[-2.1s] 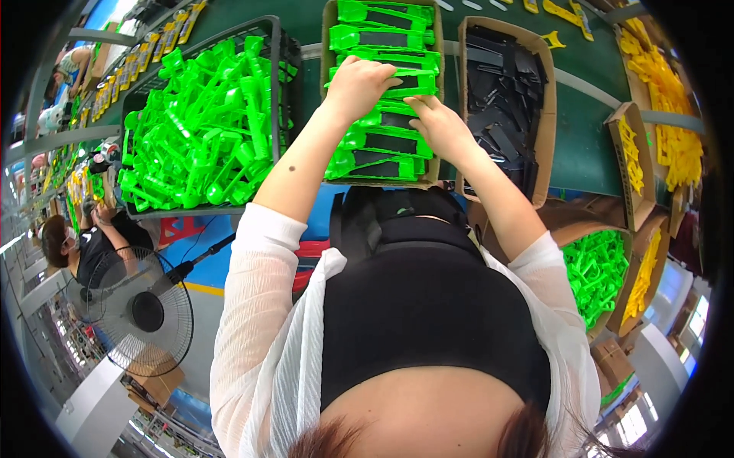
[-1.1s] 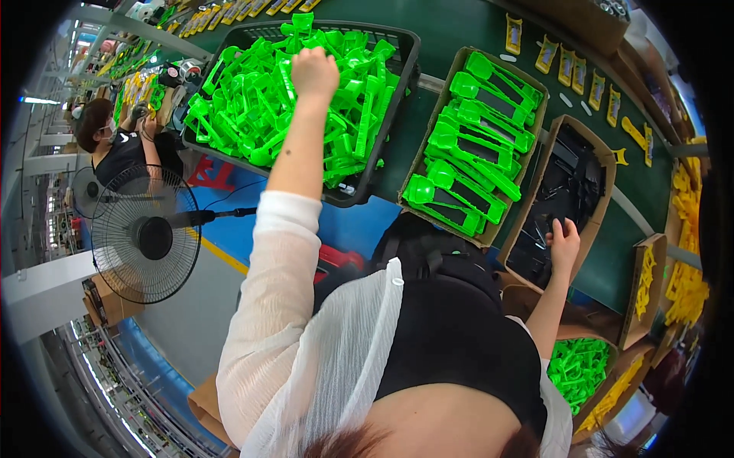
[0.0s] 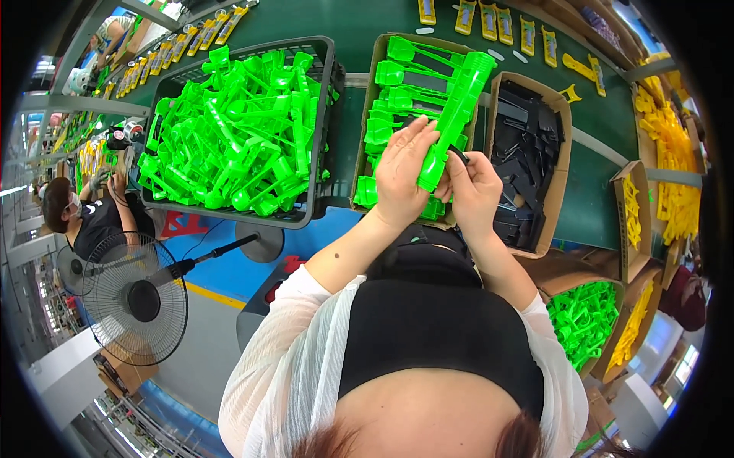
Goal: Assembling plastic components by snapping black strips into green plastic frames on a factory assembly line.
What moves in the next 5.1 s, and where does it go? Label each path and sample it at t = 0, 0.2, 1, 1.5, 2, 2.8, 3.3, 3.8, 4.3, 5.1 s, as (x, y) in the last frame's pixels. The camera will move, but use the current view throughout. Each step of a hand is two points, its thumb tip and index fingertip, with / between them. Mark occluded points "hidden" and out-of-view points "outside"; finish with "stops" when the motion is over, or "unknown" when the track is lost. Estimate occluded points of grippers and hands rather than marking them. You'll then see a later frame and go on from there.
green plastic frame: (455, 118) (432, 118) (415, 160) (425, 168) (435, 176) (427, 70) stops
black plastic strip: (442, 142) (450, 149) (425, 163) (428, 168) (449, 179) (435, 74) stops
green plastic frame: hidden hidden hidden hidden hidden hidden hidden hidden (191, 64) (435, 123)
black plastic strip: hidden hidden hidden hidden hidden hidden (523, 184) (511, 159) (472, 155) (451, 152)
left hand: (430, 157)/(433, 130) (409, 159)/(414, 143) (391, 158)/(397, 155) (398, 164)/(405, 160) (442, 182)/(426, 177) (439, 80)/(439, 56) (339, 121)/(333, 108) (254, 115)/(250, 97) (223, 73)/(221, 65) (435, 156)/(441, 135)
right hand: (450, 157)/(448, 164) (460, 156)/(460, 165) (448, 164)/(457, 176) (450, 164)/(469, 168) (443, 185)/(463, 180) (519, 193)/(525, 189) (521, 170)/(530, 178) (507, 166)/(507, 169) (481, 170)/(481, 171) (455, 168)/(459, 177)

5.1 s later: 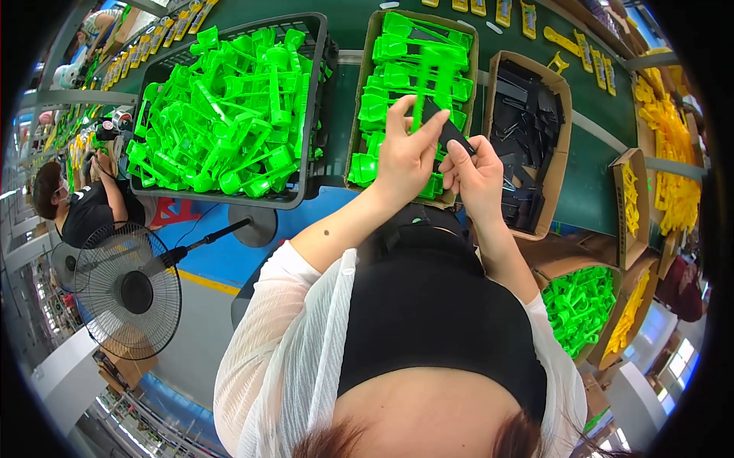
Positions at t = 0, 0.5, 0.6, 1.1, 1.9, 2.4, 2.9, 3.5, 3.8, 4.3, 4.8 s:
green plastic frame: (431, 97) (426, 136) (419, 136) (422, 161) (419, 164) (418, 166) (424, 168) (433, 170) (439, 178) (430, 71) (419, 80)
black plastic strip: (448, 128) (483, 124) (481, 127) (442, 161) (430, 163) (427, 165) (428, 167) (441, 169) (449, 178) (442, 76) (431, 78)
black plastic strip: hidden hidden hidden hidden hidden hidden hidden hidden hidden (519, 176) (547, 160)
left hand: (432, 132)/(437, 110) (404, 146)/(413, 132) (404, 144)/(408, 134) (404, 157)/(408, 154) (398, 159)/(404, 154) (398, 161)/(402, 159) (398, 163)/(403, 159) (428, 173)/(407, 160) (446, 181)/(424, 178) (427, 95)/(432, 71) (338, 71)/(333, 55)
right hand: (453, 144)/(457, 154) (500, 143)/(493, 151) (502, 146)/(496, 155) (460, 163)/(462, 172) (449, 164)/(455, 176) (444, 164)/(452, 177) (449, 166)/(461, 173) (453, 168)/(462, 169) (437, 191)/(464, 160) (516, 183)/(522, 175) (550, 151)/(550, 157)

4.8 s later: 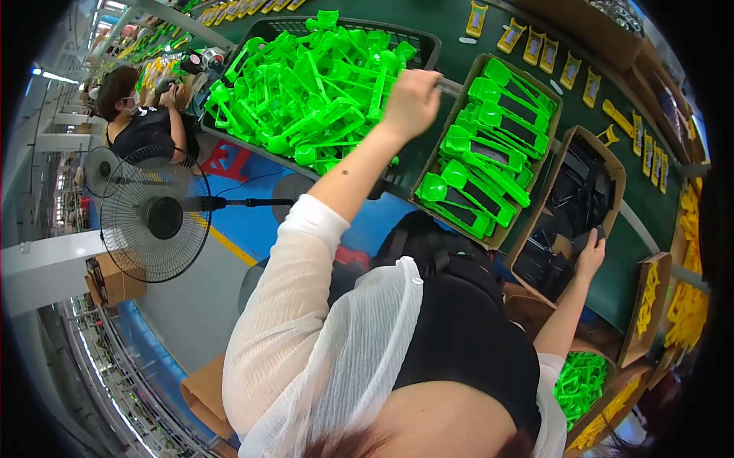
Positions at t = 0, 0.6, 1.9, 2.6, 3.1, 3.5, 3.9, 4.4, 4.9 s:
green plastic frame: hidden (348, 65) (504, 137) (474, 176) (470, 188) (478, 197) (487, 201) (514, 159) (496, 164)
black plastic strip: (587, 239) (533, 193) (499, 179) (493, 198) (483, 198) (483, 202) (487, 207) (493, 199) (498, 193)
left hand: (440, 94)/(440, 79) (331, 65)/(329, 58) (469, 164)/(480, 164) (447, 171)/(453, 166) (455, 182)/(460, 179) (456, 187)/(462, 183) (474, 203)/(466, 188) (511, 182)/(512, 161) (499, 158)/(502, 134)
right hand: (592, 231)/(591, 237) (534, 205)/(531, 207) (501, 181)/(496, 172) (513, 203)/(509, 210) (497, 202)/(499, 218) (505, 203)/(518, 212) (503, 210)/(512, 214) (511, 228)/(521, 216) (551, 227)/(557, 222)

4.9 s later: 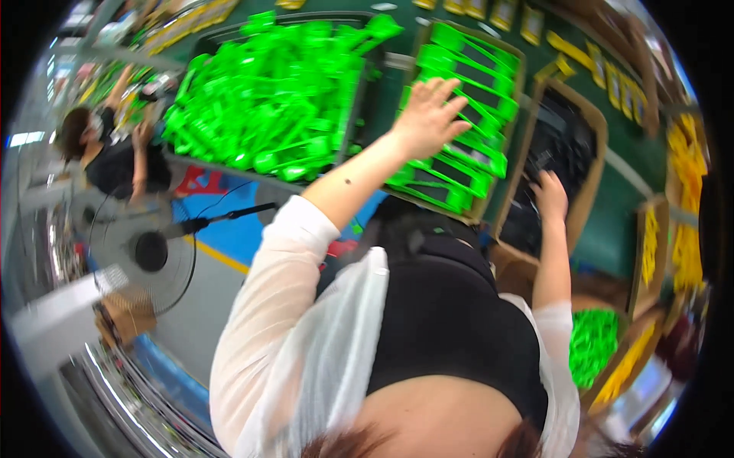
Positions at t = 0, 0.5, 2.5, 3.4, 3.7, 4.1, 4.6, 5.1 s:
green plastic frame: (361, 44) (361, 44) (461, 124) (467, 138) (472, 141) (448, 175) (443, 180) (465, 205)
black plastic strip: hidden hidden (465, 156) (472, 163) (474, 165) (457, 182) (452, 182) (467, 206)
left hand: (462, 126)/(461, 100) (317, 43)/(311, 35) (437, 152)/(446, 149) (441, 163)/(451, 157) (439, 163)/(449, 156) (422, 169)/(426, 164) (422, 175)/(427, 170) (442, 203)/(444, 193)
right hand: (534, 185)/(539, 179) (553, 178)/(555, 182) (491, 166)/(495, 158) (494, 171)/(486, 171) (482, 175)/(484, 180) (480, 185)/(484, 200) (468, 186)/(487, 198) (485, 211)/(499, 223)

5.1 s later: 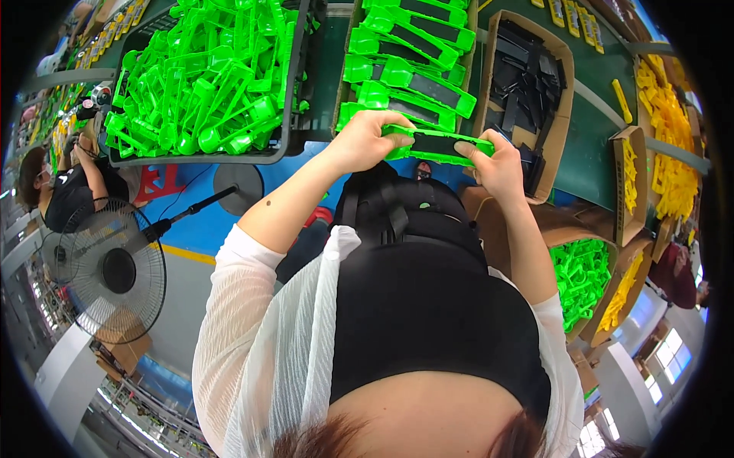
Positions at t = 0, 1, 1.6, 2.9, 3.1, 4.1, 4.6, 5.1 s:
green plastic frame: (436, 144) hidden hidden hidden hidden (409, 41) stops
black plastic strip: (438, 144) hidden hidden hidden hidden (414, 43) stops
green plastic frame: (316, 186) (316, 186) (316, 186) (354, 210) (346, 252) (399, 90) (462, 113) (422, 97)
black plastic strip: hidden (507, 113) hidden (416, 221) (401, 246) (455, 130) (480, 114) (435, 94)
left hand: (411, 144)/(411, 134) (423, 82)/(431, 57) (339, 228)/(340, 227) (361, 218)/(364, 219) (357, 260)/(358, 258) (375, 133)/(386, 123) (440, 113)/(445, 108) (402, 95)/(408, 91)
right hand: (459, 147)/(476, 159) (500, 123)/(515, 123) (439, 192)/(441, 188) (421, 227)/(423, 222) (409, 248)/(413, 242) (476, 135)/(477, 140) (499, 111)/(501, 122) (457, 95)/(479, 100)

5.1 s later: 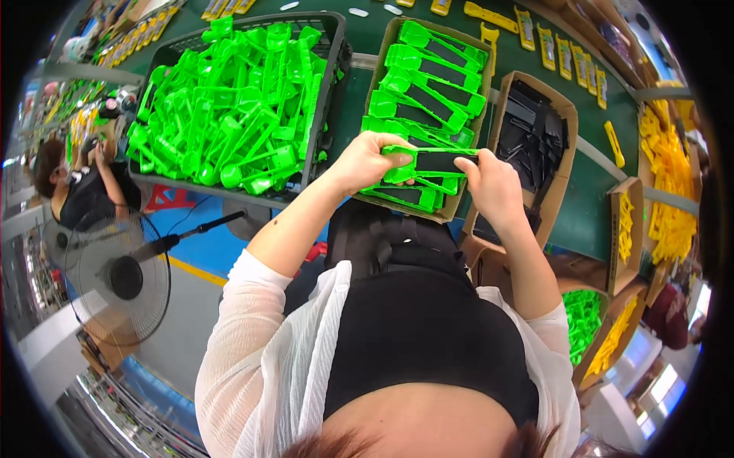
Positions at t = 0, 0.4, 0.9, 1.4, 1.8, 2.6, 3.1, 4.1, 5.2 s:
green plastic frame: (430, 164) (436, 165) (456, 74) (437, 71) stops
black plastic strip: (442, 161) (440, 162) (441, 123) (440, 91) (439, 71) stops
green plastic frame: hidden hidden hidden hidden hidden (199, 35) (460, 113) (446, 107) (439, 148)
black plastic strip: hidden hidden hidden hidden hidden (508, 154) (464, 145) (471, 151) (471, 165)
left hand: (412, 160)/(418, 157) (416, 171)/(408, 157) (453, 83)/(449, 73) (449, 62)/(448, 50) (267, 83)/(263, 74) (202, 62)/(195, 58) (431, 141)/(442, 134) (424, 152)/(431, 131) (419, 145)/(422, 141)
right hand: (462, 162)/(481, 167) (457, 170)/(470, 179) (470, 166)/(465, 158) (506, 184)/(512, 179) (525, 168)/(526, 170) (505, 154)/(505, 150) (471, 158)/(471, 160) (481, 164)/(476, 172) (491, 168)/(490, 178)

